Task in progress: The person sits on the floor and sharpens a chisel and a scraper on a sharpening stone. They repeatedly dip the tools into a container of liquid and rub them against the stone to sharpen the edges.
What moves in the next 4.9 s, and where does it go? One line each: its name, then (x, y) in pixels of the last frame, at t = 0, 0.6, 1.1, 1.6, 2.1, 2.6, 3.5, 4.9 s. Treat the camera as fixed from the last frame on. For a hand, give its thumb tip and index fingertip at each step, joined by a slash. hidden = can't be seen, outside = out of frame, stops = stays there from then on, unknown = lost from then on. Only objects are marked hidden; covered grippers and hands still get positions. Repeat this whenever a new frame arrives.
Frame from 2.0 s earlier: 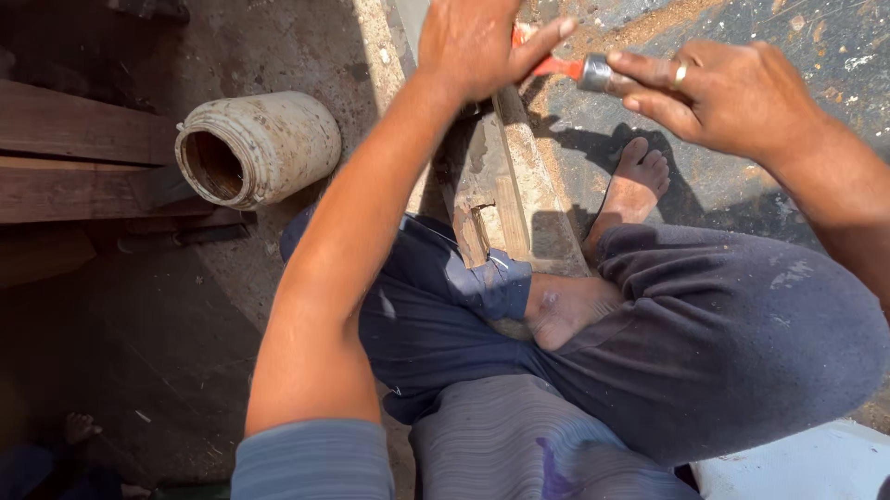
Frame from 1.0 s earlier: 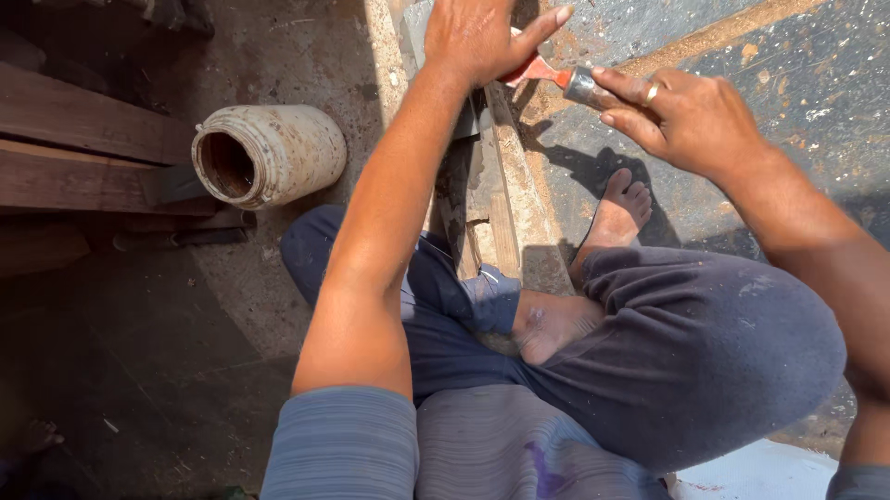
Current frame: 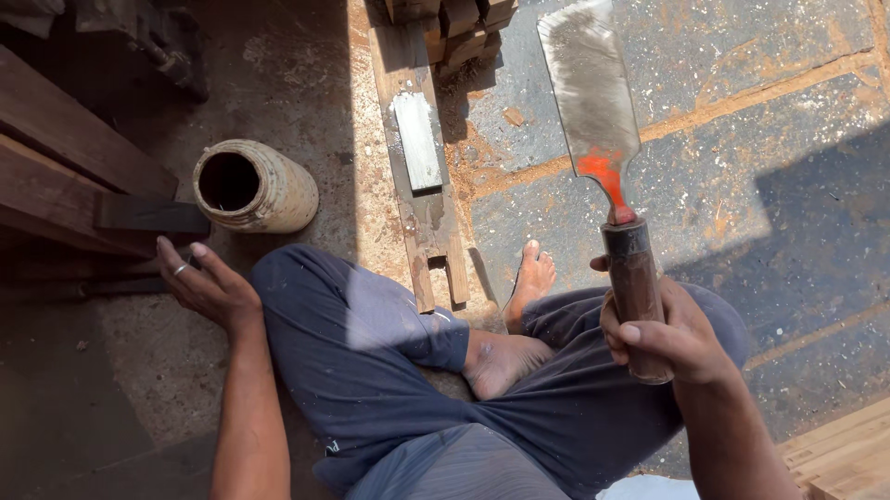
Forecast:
wide chisel with orange neck and wooden handle: (609, 181) (459, 238) (388, 233) (363, 215) (356, 217) (359, 215) (356, 207) (475, 174)
white plastic jar: (256, 187) (283, 183) (301, 188) (307, 183) (315, 185) (318, 182) (314, 178) (261, 178)
left hand: (195, 251)/(159, 243) (310, 216)/(225, 170) (338, 220)/(268, 166) (350, 226)/(306, 170) (362, 230)/(325, 179) (362, 233)/(334, 183) (364, 226)/(326, 177) (265, 213)/(193, 194)
right hand: (626, 333)/(591, 263) (495, 311)/(513, 293) (422, 283)/(445, 251) (389, 245)/(415, 240) (375, 232)/(402, 240) (371, 225)/(402, 237) (377, 233)/(399, 225) (515, 230)/(532, 212)

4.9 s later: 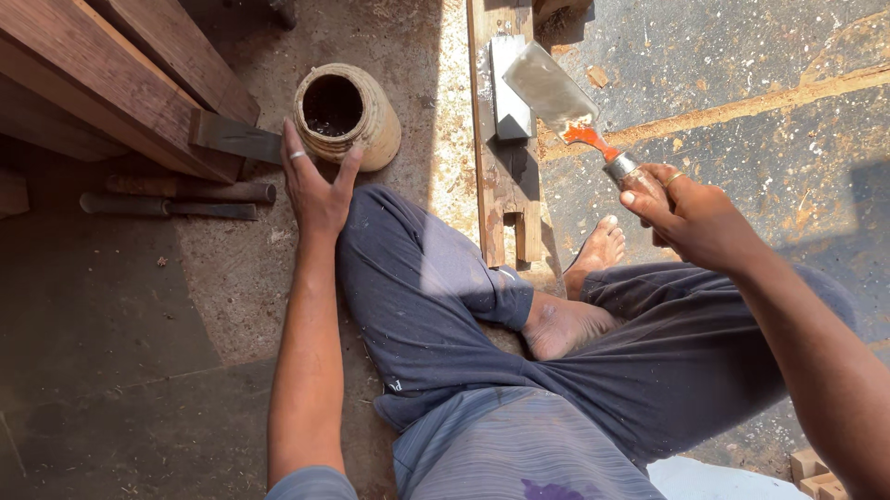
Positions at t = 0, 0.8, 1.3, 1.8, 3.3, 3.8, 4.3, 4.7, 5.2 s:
wide chisel with orange neck and wooden handle: (590, 137) (629, 135) (619, 103) (527, 178) (463, 154) (480, 167) (581, 158) (598, 165) (599, 148)
white plastic jar: (346, 118) (332, 127) (340, 96) (392, 127) (414, 124) (398, 116) (355, 117) stops
left hand: (359, 153)/(287, 123) (317, 255)/(319, 261) (344, 112)/(274, 84) (427, 163)/(380, 95) (461, 177)/(438, 117) (435, 149)/(381, 91) (378, 138)/(301, 115) (356, 216)/(328, 209) (357, 233)/(332, 221)
right hand: (629, 200)/(641, 185) (644, 205)/(680, 159) (644, 177)/(654, 150) (582, 223)/(565, 212) (490, 174)/(504, 191) (528, 211)/(523, 196) (607, 224)/(620, 202) (614, 228)/(640, 199) (620, 221)/(633, 190)

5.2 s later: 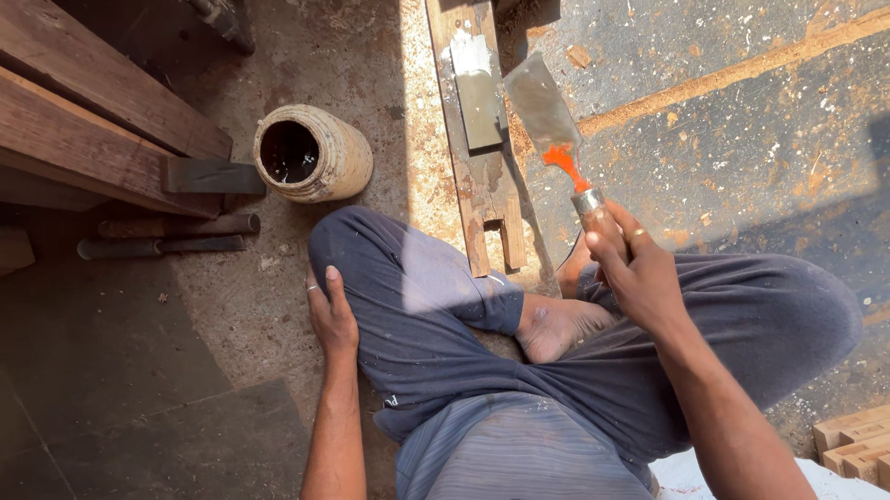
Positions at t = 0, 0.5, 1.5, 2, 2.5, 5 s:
wide chisel with orange neck and wooden handle: (565, 160) (562, 195) (602, 156) (577, 173) (565, 167) (511, 96)
left hand: (330, 269)/(312, 255) (336, 269)/(319, 255) (381, 299)/(349, 294) (586, 156)/(581, 116) (580, 133)/(574, 89) (526, 78)/(520, 33)
right hand: (593, 236)/(607, 199) (594, 274)/(595, 230) (646, 197)/(649, 157) (612, 197)/(602, 165) (600, 185)/(593, 151) (542, 123)/(526, 93)

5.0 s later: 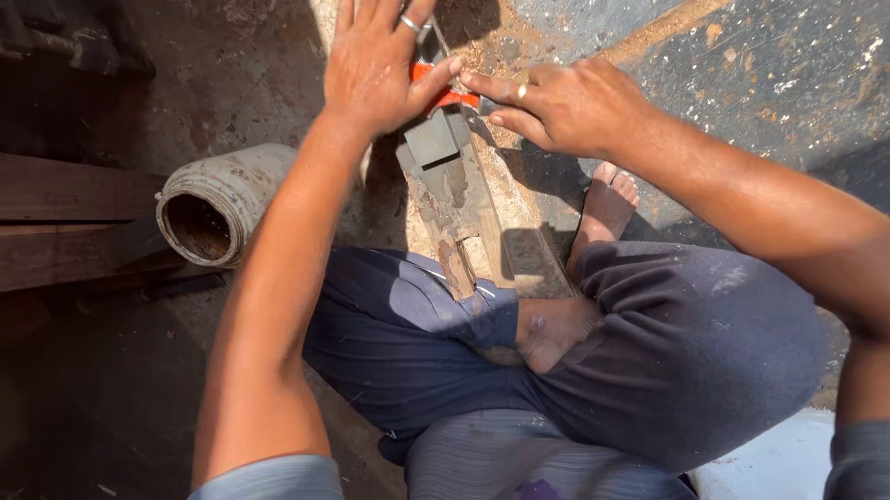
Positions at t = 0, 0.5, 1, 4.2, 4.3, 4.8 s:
wide chisel with orange neck and wooden handle: (453, 96) (478, 85) (503, 67) (458, 61) (471, 113) (474, 83)
right hand: (504, 125)/(475, 83) (530, 129)/(499, 81) (562, 110)/(538, 63) (503, 89)/(475, 33) (516, 145)/(490, 101) (521, 121)/(495, 67)

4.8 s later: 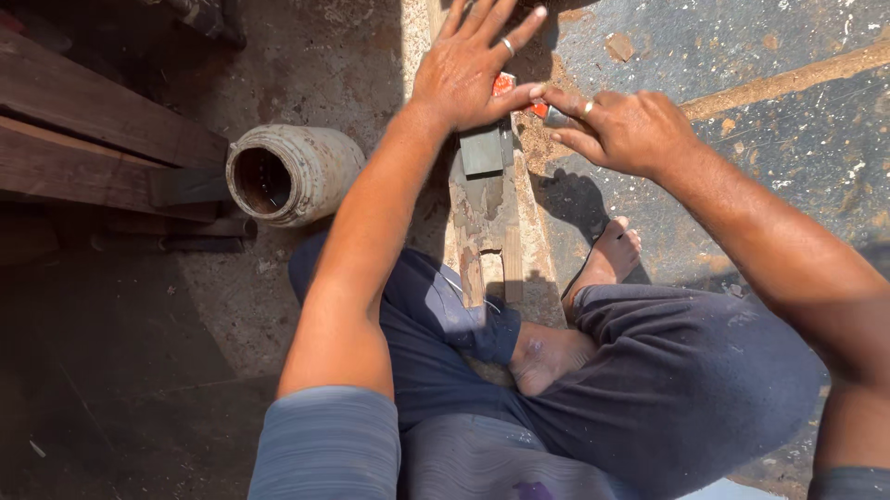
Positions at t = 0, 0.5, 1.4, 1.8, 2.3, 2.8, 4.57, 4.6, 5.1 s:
wide chisel with orange neck and wooden handle: (526, 101) (832, 162) (483, 281) (487, 276) (493, 257) (508, 256) (497, 186) (497, 167) (506, 162)
left hand: (540, 100)/(538, 21) (524, 288)/(507, 231) (539, 269)/(562, 218) (549, 270)/(557, 224) (561, 236)/(554, 196) (572, 240)/(552, 210) unknown
right hand: (559, 143)/(546, 93) (806, 291)/(833, 234) (476, 349)/(484, 349) (495, 349)/(518, 307) (497, 316)/(518, 280) (511, 317)/(530, 278) (517, 251)/(537, 218) (518, 237)/(538, 204) (526, 233)/(544, 196)

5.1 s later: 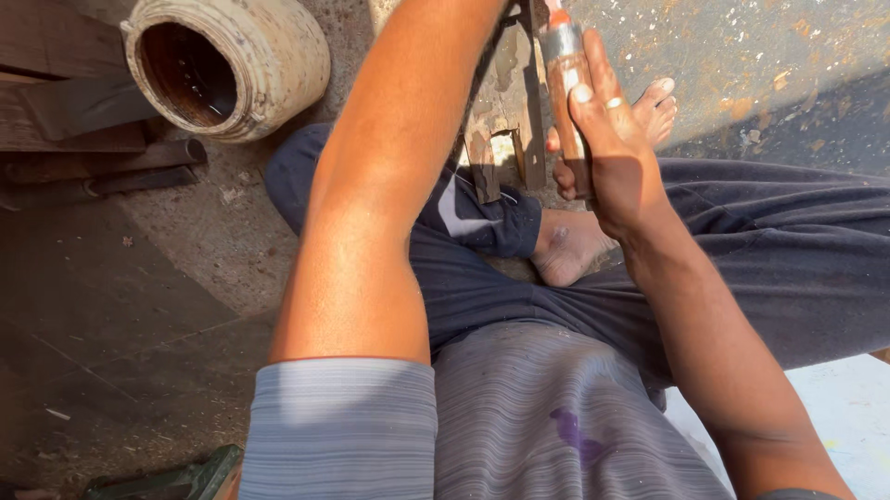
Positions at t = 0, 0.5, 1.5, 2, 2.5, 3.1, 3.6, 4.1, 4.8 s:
wide chisel with orange neck and wooden handle: (553, 11) (564, 39) (512, 88) (522, 19) (530, 4) (814, 31) outside outside outside
notched wooden base plank: (503, 90) (503, 90) (503, 90) (503, 90) (503, 90) (503, 90) (538, 110) (573, 63) (601, 29)
right hand: (592, 108)/(600, 60) (596, 144)/(602, 102) (541, 165)/(527, 172) (559, 136)/(574, 86) (567, 122)/(575, 70) (752, 241)/(751, 219) (855, 198)/(852, 171) outside outside

